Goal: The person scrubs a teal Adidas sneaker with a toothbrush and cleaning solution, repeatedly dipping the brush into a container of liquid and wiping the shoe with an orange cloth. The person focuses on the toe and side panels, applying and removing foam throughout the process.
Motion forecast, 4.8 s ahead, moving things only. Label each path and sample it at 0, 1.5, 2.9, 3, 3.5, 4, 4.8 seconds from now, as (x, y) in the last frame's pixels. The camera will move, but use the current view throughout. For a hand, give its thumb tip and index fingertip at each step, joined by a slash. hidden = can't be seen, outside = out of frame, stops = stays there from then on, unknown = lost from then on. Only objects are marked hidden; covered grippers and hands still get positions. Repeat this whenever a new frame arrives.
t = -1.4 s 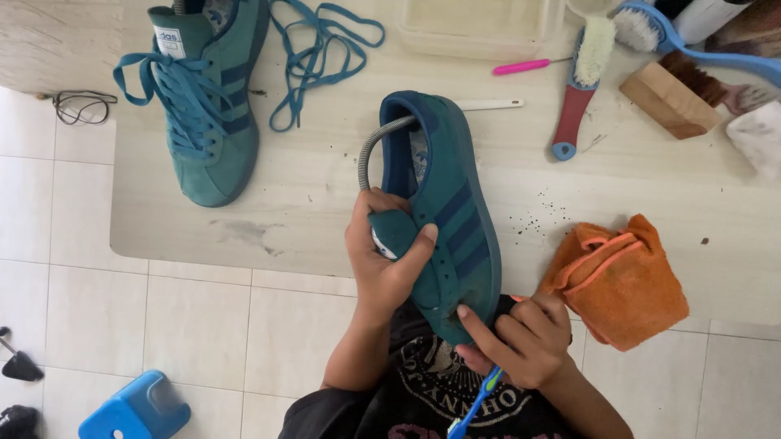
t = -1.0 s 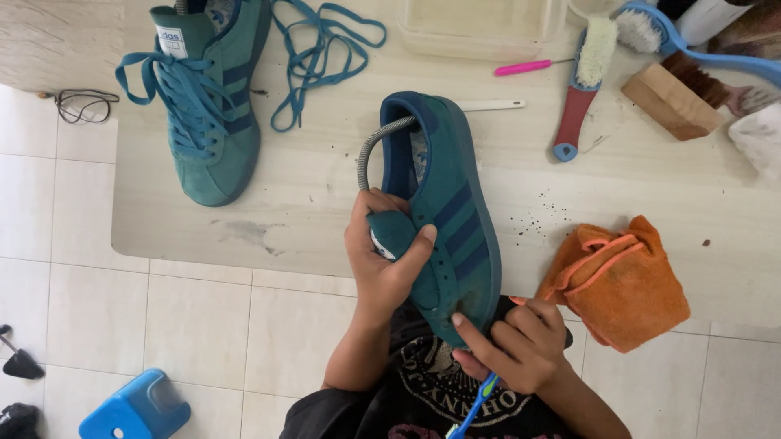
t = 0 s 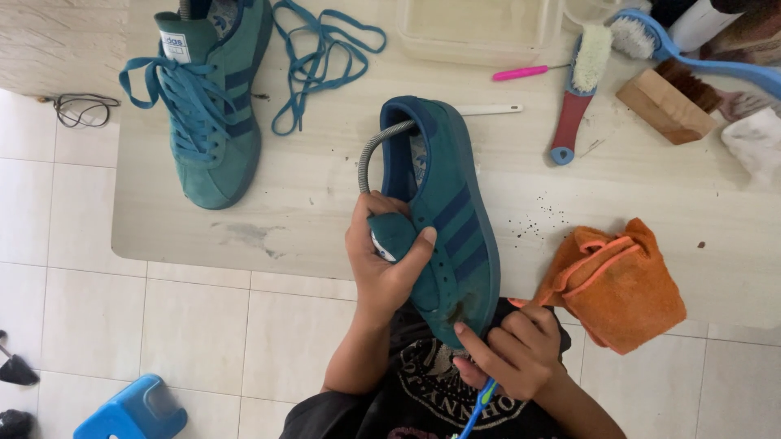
teal sneaker without laces: (441, 217) (443, 217) (443, 218) (445, 218) (449, 226) (444, 235) (441, 235)
blue and green toothbrush: (486, 395) (488, 393) (494, 399) (498, 401) (624, 230) (562, 19) (553, 4)
right hand: (459, 362)/(457, 328) (463, 359)/(458, 325) (465, 365)/(456, 323) (469, 367)/(459, 325) (661, 238)/(689, 187) (562, 40)/(562, 40) outside/(549, 11)

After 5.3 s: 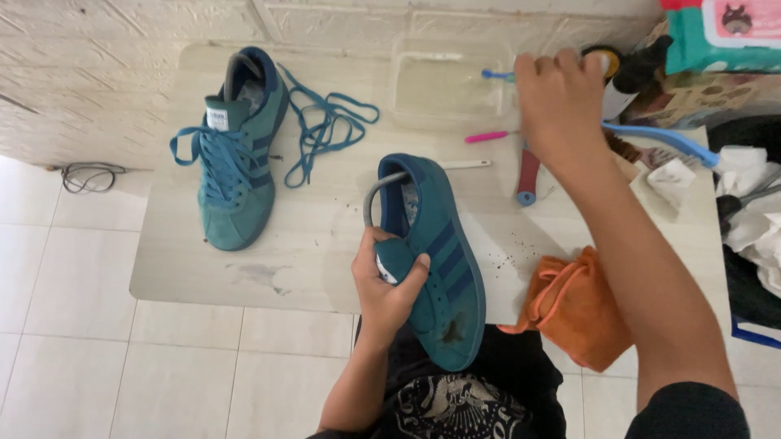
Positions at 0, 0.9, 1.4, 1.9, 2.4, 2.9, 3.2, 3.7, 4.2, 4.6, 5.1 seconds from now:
blue and green toothbrush: (517, 78) (498, 289) (499, 276) (514, 258) (515, 255) (511, 262) (495, 292) (483, 300) (477, 296) (476, 302) (488, 295)
right hand: (556, 87)/(537, 82) (480, 306)/(514, 280) (480, 284)/(514, 259) (498, 258)/(530, 241) (502, 258)/(532, 239) (497, 264)/(530, 245) (473, 307)/(512, 281) (458, 318)/(494, 290) (452, 312)/(493, 287) (455, 322)/(495, 288) (471, 316)/(505, 286)

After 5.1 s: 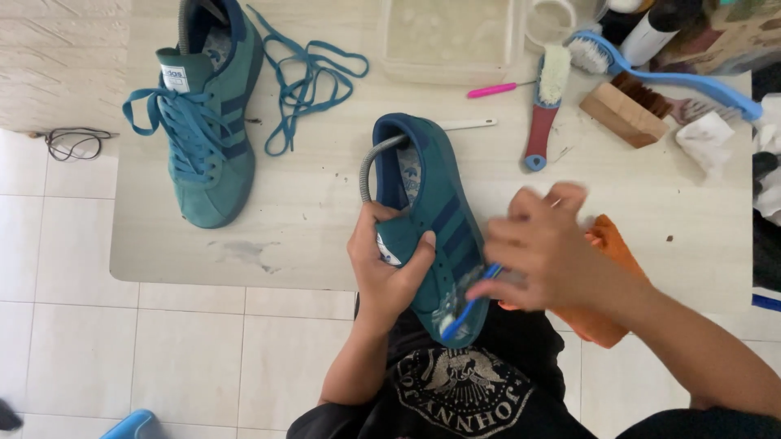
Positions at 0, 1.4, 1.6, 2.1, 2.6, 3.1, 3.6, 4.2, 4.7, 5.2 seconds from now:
teal sneaker without laces: (431, 224) (446, 223) (450, 220) (450, 225) (451, 227) (464, 210) (454, 212) (449, 217) stops
blue and green toothbrush: (489, 276) (480, 271) (472, 306) (438, 331) (489, 387) (466, 330) (472, 340) (600, 114) (489, 30) (504, 25)
orange cloth: (603, 278) (489, 301) (494, 312) (482, 324) (516, 365) (509, 314) (505, 325) (601, 262) stops
left hand: (430, 232)/(400, 232) (452, 228)/(420, 223) (455, 228)/(428, 222) (452, 225)/(423, 224) (454, 224)/(423, 222) (467, 208)/(439, 207) (460, 208)/(434, 210) (444, 211)/(415, 214) stops
right hand: (470, 300)/(508, 265) (483, 287)/(483, 247) (481, 310)/(481, 289) (435, 350)/(448, 290) (493, 384)/(476, 356) (466, 335)/(480, 292) (481, 339)/(483, 303) (618, 139)/(625, 118) (493, 29)/(490, 35) (524, 25)/(512, 12)

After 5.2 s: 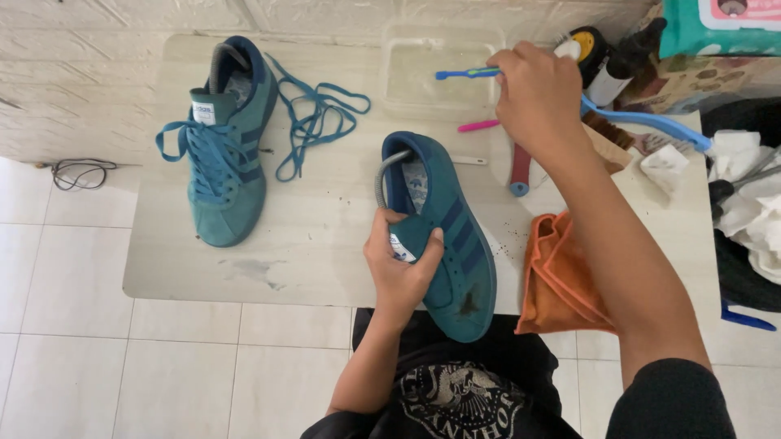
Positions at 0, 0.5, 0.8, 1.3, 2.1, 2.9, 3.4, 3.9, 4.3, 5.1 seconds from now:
blue and green toothbrush: (486, 72) (528, 234) (508, 245) (510, 227) (487, 261) (485, 301) (492, 296) (480, 294) (483, 274) (497, 277)
right hand: (502, 72)/(492, 62) (518, 184)/(543, 205) (502, 200)/(527, 223) (507, 180)/(524, 204) (481, 212)/(506, 236) (469, 262)/(496, 280) (479, 254)/(509, 275) (467, 258)/(497, 278) (486, 239)/(512, 261) (506, 239)/(530, 267)

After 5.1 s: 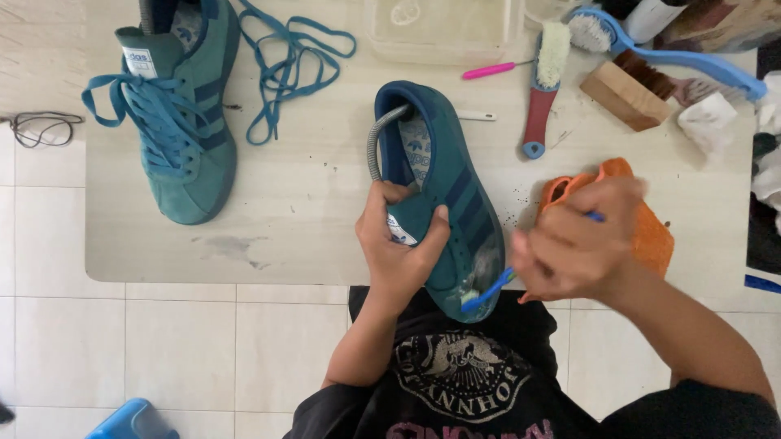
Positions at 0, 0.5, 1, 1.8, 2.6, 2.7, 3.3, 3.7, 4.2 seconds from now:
teal sneaker without laces: (442, 201) (444, 205) (445, 205) (445, 208) (453, 211) (451, 210) (447, 205) (448, 214) (456, 212)
blue and green toothbrush: (512, 270) (521, 259) (504, 230) (587, 216) (474, 349) (473, 358) (472, 360) (593, 343) (510, 376)
orange cloth: (615, 232) (615, 232) (615, 232) (615, 232) (492, 296) (492, 302) (495, 288) (561, 305) (518, 329)
left hand: (440, 208)/(411, 210) (435, 205)/(412, 211) (439, 206)/(411, 212) (440, 210)/(411, 212) (452, 203)/(425, 221) (451, 204)/(425, 219) (441, 204)/(403, 222) (440, 204)/(406, 211) (451, 201)/(420, 211)
right hand: (526, 227)/(552, 257) (523, 211)/(548, 236) (511, 176)/(542, 202) (620, 158)/(618, 190) (498, 306)/(466, 263) (492, 313)/(464, 274) (481, 316)/(465, 268) (572, 303)/(562, 255) (515, 348)/(490, 313)

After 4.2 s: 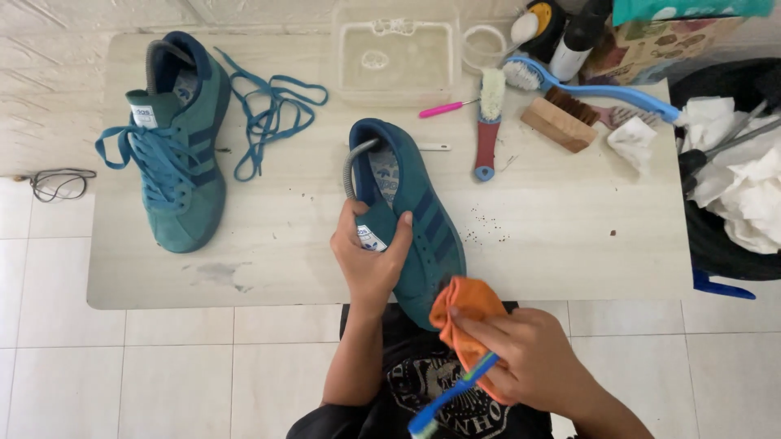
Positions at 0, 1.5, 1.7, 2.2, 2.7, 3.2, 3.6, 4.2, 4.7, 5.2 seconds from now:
teal sneaker without laces: (409, 222) (400, 246) (416, 252) (414, 251) (416, 250) (424, 239) (425, 237) (425, 235) stops
blue and green toothbrush: (472, 374) (572, 173) (488, 94) (435, 57) (437, 47) (513, 241) (493, 266) (481, 284) (467, 298) (478, 315)
orange cloth: (470, 324) (560, 242) stops
left hand: (404, 213)/(377, 223) (378, 236)/(353, 255) (399, 240)/(379, 255) (400, 240)/(380, 247) (401, 237)/(386, 241) (421, 235)/(401, 224) (420, 233)/(403, 227) (421, 233)/(405, 224) (420, 232)/(404, 226) (423, 231)/(410, 222)
right hand: (477, 347)/(452, 316) (551, 229)/(580, 163) (522, 93)/(514, 78) (430, 52)/(426, 63) (473, 47)/(452, 42) (488, 225)/(523, 231) (487, 222)/(511, 243) (474, 242)/(475, 258) (456, 262)/(478, 283) (464, 279)/(488, 297)

